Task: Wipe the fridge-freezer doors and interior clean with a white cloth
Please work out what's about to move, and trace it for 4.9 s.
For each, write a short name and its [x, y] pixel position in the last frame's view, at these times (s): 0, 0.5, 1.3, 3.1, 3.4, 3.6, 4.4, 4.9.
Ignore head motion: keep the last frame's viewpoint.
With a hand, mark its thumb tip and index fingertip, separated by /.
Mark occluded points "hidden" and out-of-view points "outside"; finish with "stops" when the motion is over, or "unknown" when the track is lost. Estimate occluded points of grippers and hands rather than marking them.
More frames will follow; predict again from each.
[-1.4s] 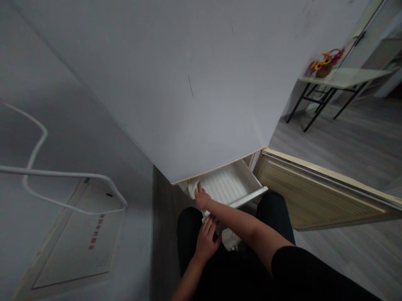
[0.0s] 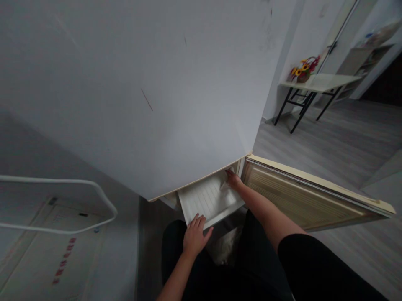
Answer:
white cloth: [226, 181] [233, 185] [246, 195] hidden [245, 199] [231, 207] [216, 213] [237, 197]
left hand: [211, 228]/[207, 220] [209, 230]/[207, 221] [203, 224]/[200, 218] [199, 224]/[198, 220] [198, 228]/[197, 219] [197, 231]/[195, 219] [199, 237]/[194, 219] [200, 236]/[193, 217]

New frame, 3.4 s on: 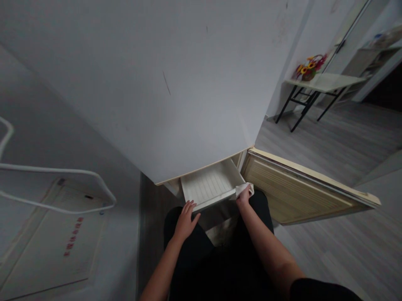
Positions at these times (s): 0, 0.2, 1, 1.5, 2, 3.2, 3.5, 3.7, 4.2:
white cloth: [244, 190] [230, 196] [216, 201] [236, 187] [238, 192] [247, 197] stops
white plastic freezer drawer: [212, 186] [211, 186] [212, 184] [210, 187] [211, 186] [211, 170] [209, 173] stops
left hand: [198, 213]/[198, 205] [197, 215]/[195, 205] [199, 221]/[194, 204] [200, 220]/[194, 203] [218, 223]/[218, 203] [208, 181]/[213, 169] [217, 183]/[215, 180] [206, 174]/[206, 175] [209, 188]/[211, 190]
right hand: [248, 184]/[240, 180] [226, 192]/[232, 191] [193, 206]/[196, 207] [236, 192]/[234, 186] [232, 198]/[229, 194] [255, 196]/[247, 194] stops

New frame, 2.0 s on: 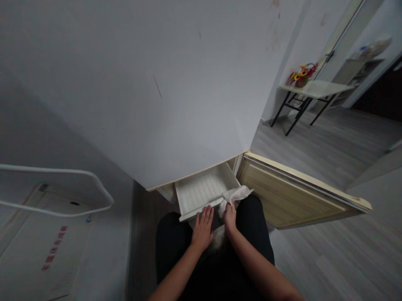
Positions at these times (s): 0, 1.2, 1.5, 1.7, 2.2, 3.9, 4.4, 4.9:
white cloth: [234, 197] [243, 203] [243, 202] [244, 202] [244, 202] [208, 216] [210, 195] [203, 193]
white plastic freezer drawer: [207, 191] [207, 175] [204, 177] [204, 177] [204, 177] hidden hidden hidden
white plastic freezer drawer: hidden [211, 184] [211, 184] [208, 185] [207, 189] [209, 196] [212, 200] [212, 199]
left hand: [213, 229]/[213, 209] [204, 186]/[209, 174] [213, 187]/[211, 184] [202, 178]/[202, 180] [204, 194]/[206, 195] [222, 227]/[225, 218] [195, 215]/[189, 206] [198, 219]/[191, 210]
right hand: [227, 204]/[225, 199] [251, 201]/[243, 200] stops

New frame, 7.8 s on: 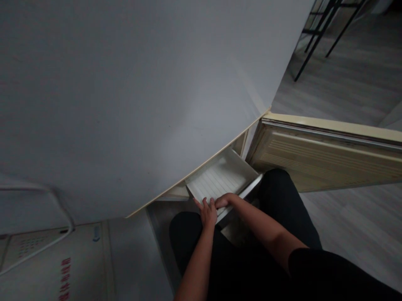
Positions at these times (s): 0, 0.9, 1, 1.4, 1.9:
white cloth: hidden [208, 198] [209, 198] [211, 199] [219, 214]
left hand: [210, 200]/[206, 197] [213, 198]/[209, 199] [213, 198]/[209, 199] [208, 197]/[211, 195] [217, 200]/[218, 200]
right hand: [209, 201]/[212, 200] [203, 203]/[205, 200] [205, 205]/[207, 203] [222, 211]/[215, 205] [222, 215]/[215, 212]

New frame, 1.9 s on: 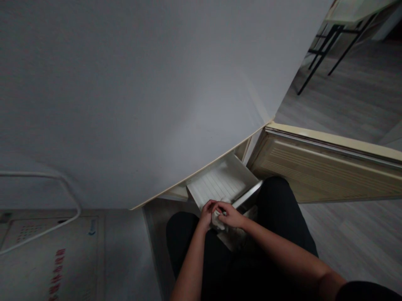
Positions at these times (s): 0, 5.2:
left hand: [217, 203]/[217, 204] [215, 224]/[206, 209]

